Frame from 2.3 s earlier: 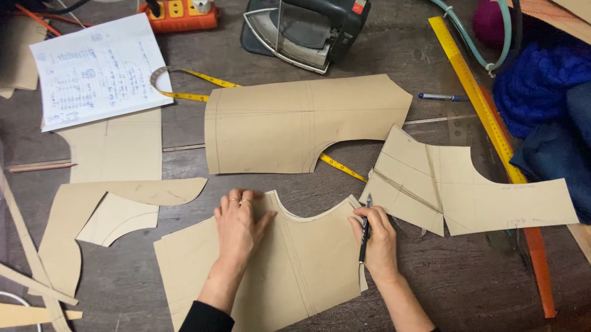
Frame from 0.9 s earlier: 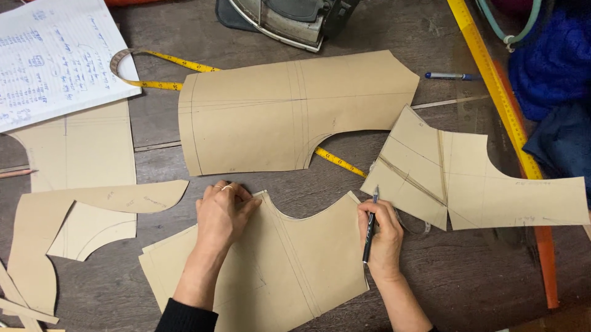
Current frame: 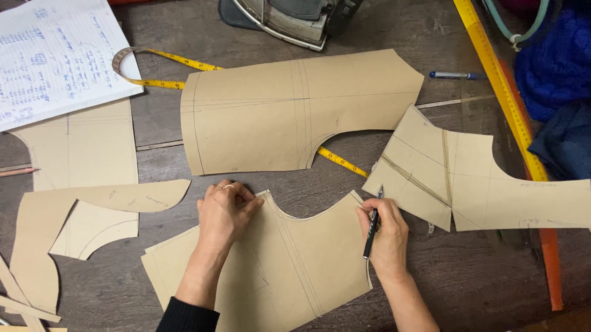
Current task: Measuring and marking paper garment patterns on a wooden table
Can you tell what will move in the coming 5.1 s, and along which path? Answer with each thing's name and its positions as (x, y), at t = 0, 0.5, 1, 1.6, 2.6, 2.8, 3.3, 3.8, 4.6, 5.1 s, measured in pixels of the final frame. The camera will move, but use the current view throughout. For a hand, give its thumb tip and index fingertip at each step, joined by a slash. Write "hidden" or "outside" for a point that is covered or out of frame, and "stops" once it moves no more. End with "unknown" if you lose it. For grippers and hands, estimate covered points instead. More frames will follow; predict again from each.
black pen: (372, 226) (372, 224) (372, 222) (372, 221) (373, 224) (374, 222) (375, 221) (373, 221) (369, 225) (368, 238)
tan paper bodice pattern with dart: (265, 267) (268, 267) (269, 267) (269, 267) (268, 274) (267, 273) (269, 277) (269, 276) (266, 279) (263, 297)
left hand: (260, 202)/(251, 205) (263, 204)/(253, 207) (264, 205)/(254, 206) (265, 205)/(255, 207) (256, 234)/(247, 226) outside unknown
right hand: (359, 209)/(365, 209) (368, 207)/(368, 209) (369, 207)/(369, 209) (368, 208)/(368, 208) (371, 214)/(369, 211) (371, 212)/(371, 210) (371, 210)/(371, 209) (371, 209)/(369, 209) (371, 214)/(365, 213) (367, 227)/(362, 225)

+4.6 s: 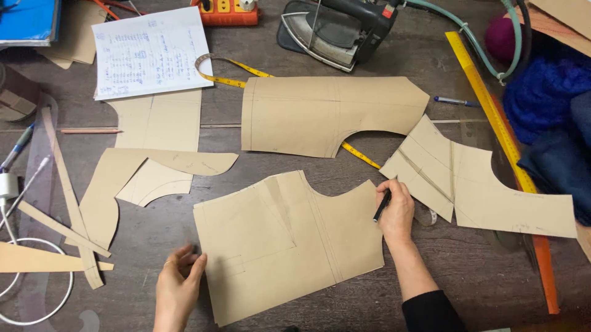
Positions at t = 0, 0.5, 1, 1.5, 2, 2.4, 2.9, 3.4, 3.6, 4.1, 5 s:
black pen: (383, 202) (382, 212) (384, 222) (385, 224) (382, 224) (383, 225) stops
tan paper bodice pattern with dart: (291, 243) (288, 253) (289, 255) (288, 257) (286, 256) (285, 255) (285, 250) stops
left hand: (204, 257)/(193, 246) (205, 274)/(201, 276) (206, 267)/(195, 256) (211, 243)/(184, 227) (251, 249)/(227, 222) (251, 248)/(229, 220) (274, 246)/(253, 208) stops
right hand: (385, 194)/(381, 191) (381, 203)/(377, 201) (382, 211)/(378, 207) (382, 212)/(379, 209) (381, 212)/(378, 209) (381, 211)/(377, 209) (377, 208)/(378, 208) stops

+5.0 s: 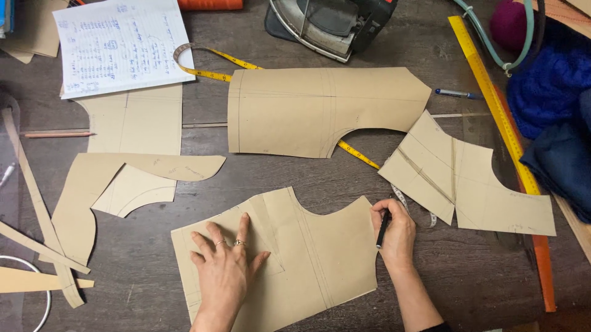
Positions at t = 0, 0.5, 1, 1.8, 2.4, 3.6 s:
left hand: (267, 254)/(244, 216) (250, 233)/(269, 204) (255, 222)/(284, 199) (256, 220)/(285, 197) (256, 220)/(285, 196) (255, 225)/(283, 201)

